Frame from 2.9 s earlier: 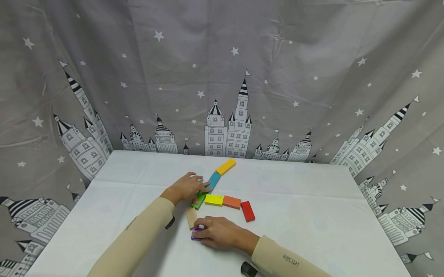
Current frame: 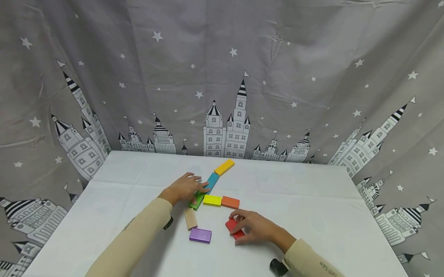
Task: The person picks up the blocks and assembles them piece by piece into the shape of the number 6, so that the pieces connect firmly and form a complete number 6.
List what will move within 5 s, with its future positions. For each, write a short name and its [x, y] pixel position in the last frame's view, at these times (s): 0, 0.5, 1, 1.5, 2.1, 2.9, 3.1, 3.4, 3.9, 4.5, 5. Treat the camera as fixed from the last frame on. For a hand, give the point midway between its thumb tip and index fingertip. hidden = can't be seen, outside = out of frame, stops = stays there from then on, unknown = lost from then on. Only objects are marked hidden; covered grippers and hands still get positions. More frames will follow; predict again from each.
red block: [235, 229] [230, 232] [227, 234] [227, 236] [225, 236] [220, 239] [220, 238] [220, 238] [220, 239] [221, 235] [221, 235]
right hand: [223, 238] [218, 239] [216, 241] [213, 238] [211, 237] [208, 240] [208, 240] [208, 240] [208, 241] [222, 214] [221, 209]

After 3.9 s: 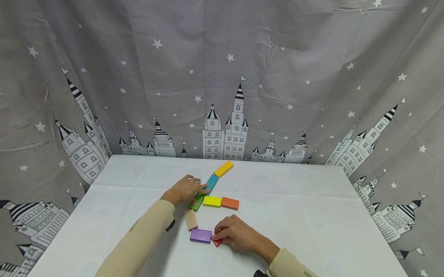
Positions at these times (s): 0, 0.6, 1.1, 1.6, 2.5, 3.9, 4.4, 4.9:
orange block: [230, 203] [228, 203] [230, 204] [230, 206] [228, 212] [227, 214] stops
right hand: [208, 241] [222, 214] [221, 209] [222, 209] [218, 215] [216, 218] stops

